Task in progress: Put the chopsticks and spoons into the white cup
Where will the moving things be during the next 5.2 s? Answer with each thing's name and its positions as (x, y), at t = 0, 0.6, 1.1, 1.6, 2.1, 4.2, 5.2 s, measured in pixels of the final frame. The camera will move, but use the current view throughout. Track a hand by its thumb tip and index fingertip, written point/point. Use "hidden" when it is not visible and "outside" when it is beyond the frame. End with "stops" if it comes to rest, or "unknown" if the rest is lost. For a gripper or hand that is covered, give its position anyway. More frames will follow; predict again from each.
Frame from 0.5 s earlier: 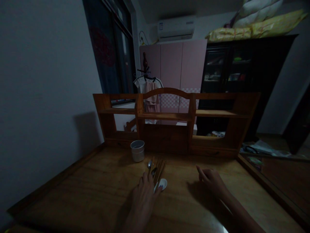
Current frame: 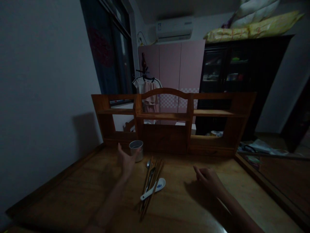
white cup: (137, 150) (155, 142) (186, 163) (182, 161) stops
pair of wooden chopsticks: (146, 183) (146, 183) (146, 183) (146, 183) (146, 183) (146, 169) (137, 154)
left hand: (140, 148)/(120, 143) (161, 143)/(152, 136) (192, 170)/(184, 154) (179, 168)/(174, 148) (150, 157)/(150, 156) (146, 158)/(146, 158) (138, 151)/(141, 149)
right hand: (195, 168)/(199, 181) (197, 166)/(200, 180) (199, 165)/(202, 178) (199, 165)/(202, 178) (202, 163)/(204, 174) (154, 141)/(154, 143) (136, 141)/(140, 141)

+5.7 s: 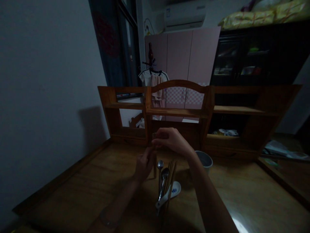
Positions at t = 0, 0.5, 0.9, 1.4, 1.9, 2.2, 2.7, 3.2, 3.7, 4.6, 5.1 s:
pair of wooden chopsticks: (155, 156) (155, 156) (153, 155) (154, 154) (154, 154) (153, 154) (226, 111) (207, 141) (202, 148) stops
left hand: (154, 153)/(156, 151) (156, 155)/(158, 155) (156, 154)/(158, 150) (157, 154)/(159, 152) (157, 155)/(159, 154) (157, 155)/(158, 153) (158, 156)/(157, 146) (163, 158)/(161, 150) (164, 158)/(162, 152) (163, 159)/(163, 156) (169, 167)/(168, 165)
right hand: (154, 142)/(156, 141) (154, 142)/(155, 143) (152, 147)/(154, 147) (153, 147)/(156, 150) (153, 148)/(156, 150) (152, 148)/(156, 151) (221, 115)/(219, 115) (206, 137)/(207, 140) (200, 142)/(202, 147) (198, 142)/(205, 150) (204, 135)/(211, 144)

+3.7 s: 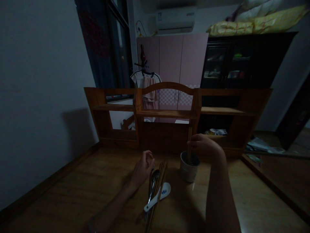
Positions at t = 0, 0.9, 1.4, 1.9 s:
left hand: (153, 160)/(152, 154) (153, 161)/(153, 158) (159, 168)/(158, 167) (159, 170)/(160, 169)
right hand: (188, 143)/(191, 147) (186, 143)/(193, 149) (191, 135)/(198, 144) (193, 133)/(197, 141)

